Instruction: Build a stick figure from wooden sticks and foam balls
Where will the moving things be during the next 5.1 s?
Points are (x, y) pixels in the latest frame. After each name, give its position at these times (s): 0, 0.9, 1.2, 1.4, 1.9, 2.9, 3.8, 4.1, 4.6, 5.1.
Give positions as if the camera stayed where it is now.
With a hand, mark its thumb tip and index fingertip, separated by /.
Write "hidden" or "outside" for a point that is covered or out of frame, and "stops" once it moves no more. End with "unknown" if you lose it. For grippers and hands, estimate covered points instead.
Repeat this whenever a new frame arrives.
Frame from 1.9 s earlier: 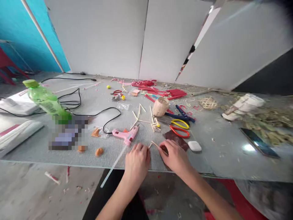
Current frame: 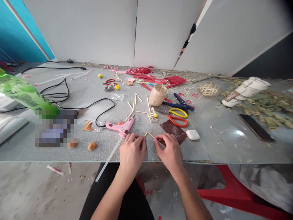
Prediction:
stick figure torso with yellow foam head: (154, 117) (154, 117) (154, 117) (154, 117) (154, 117) (154, 117) (158, 106) (152, 111) (151, 115) (148, 125)
left hand: (143, 139)/(145, 140) (143, 139)/(145, 139) (143, 139)/(145, 139) (143, 139)/(145, 139) (131, 162)/(133, 157) (123, 189)/(130, 185) (155, 107)/(155, 108) (150, 115)/(152, 113) (157, 119)/(155, 118) (148, 129)/(149, 128)
right hand: (157, 139)/(156, 140) (157, 139)/(156, 140) (157, 139)/(156, 140) (157, 139)/(156, 140) (177, 147)/(175, 145) (149, 219)/(147, 206) (161, 106)/(157, 103) (167, 107)/(156, 104) (155, 120)/(151, 119) (152, 129)/(151, 129)

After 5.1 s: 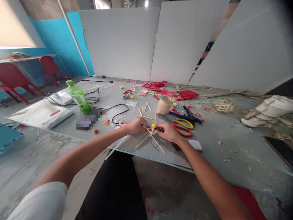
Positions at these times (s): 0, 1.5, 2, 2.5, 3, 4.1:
pink hot glue gun: (123, 123) (123, 123) (123, 123) (133, 125) (121, 115) (132, 130)
stick figure torso with yellow foam head: (153, 130) (154, 129) (157, 122) (160, 119) (166, 113) (162, 115)
left hand: (150, 131)/(152, 130) (147, 129)/(148, 129) (121, 129)/(129, 123) (123, 125)/(130, 123) (124, 122)/(124, 124) (138, 134)/(133, 136)
right hand: (154, 131)/(154, 133) (156, 130)/(154, 130) (158, 123)/(159, 125) (161, 120)/(162, 121) (166, 115)/(165, 117) (161, 117)/(162, 121)

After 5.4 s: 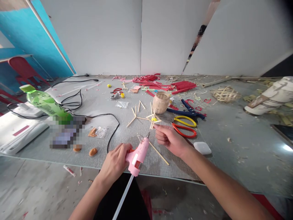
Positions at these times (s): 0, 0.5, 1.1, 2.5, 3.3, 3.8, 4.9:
right hand: (153, 125)/(161, 132) (153, 128)/(156, 132) (152, 128)/(156, 133) (153, 129)/(155, 133) stops

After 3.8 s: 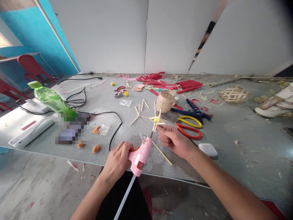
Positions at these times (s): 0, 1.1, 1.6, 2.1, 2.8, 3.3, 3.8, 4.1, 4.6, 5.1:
pink hot glue gun: (140, 156) (141, 156) (141, 156) (140, 156) (130, 136) (126, 132) (123, 132) (121, 132) stops
stick figure torso with yellow foam head: (157, 120) (157, 121) (157, 120) (157, 121) (162, 116) (163, 118) (160, 121) (155, 134) (155, 133) (155, 135)
left hand: (125, 150)/(133, 151) (126, 150)/(133, 152) (124, 151)/(133, 151) (124, 150)/(132, 152) (122, 145)/(122, 136) (117, 137)/(119, 130) (112, 138)/(116, 133) (126, 139)/(130, 138) (148, 138)/(149, 139) (152, 138)/(150, 141)
right hand: (157, 128)/(160, 132) (156, 128)/(157, 132) (157, 128)/(159, 132) (156, 128)/(158, 132) (161, 123)/(164, 127) (161, 123)/(159, 123) (160, 126)/(159, 125) (155, 136)/(154, 135) (155, 137)/(153, 135) (154, 139)/(151, 137)

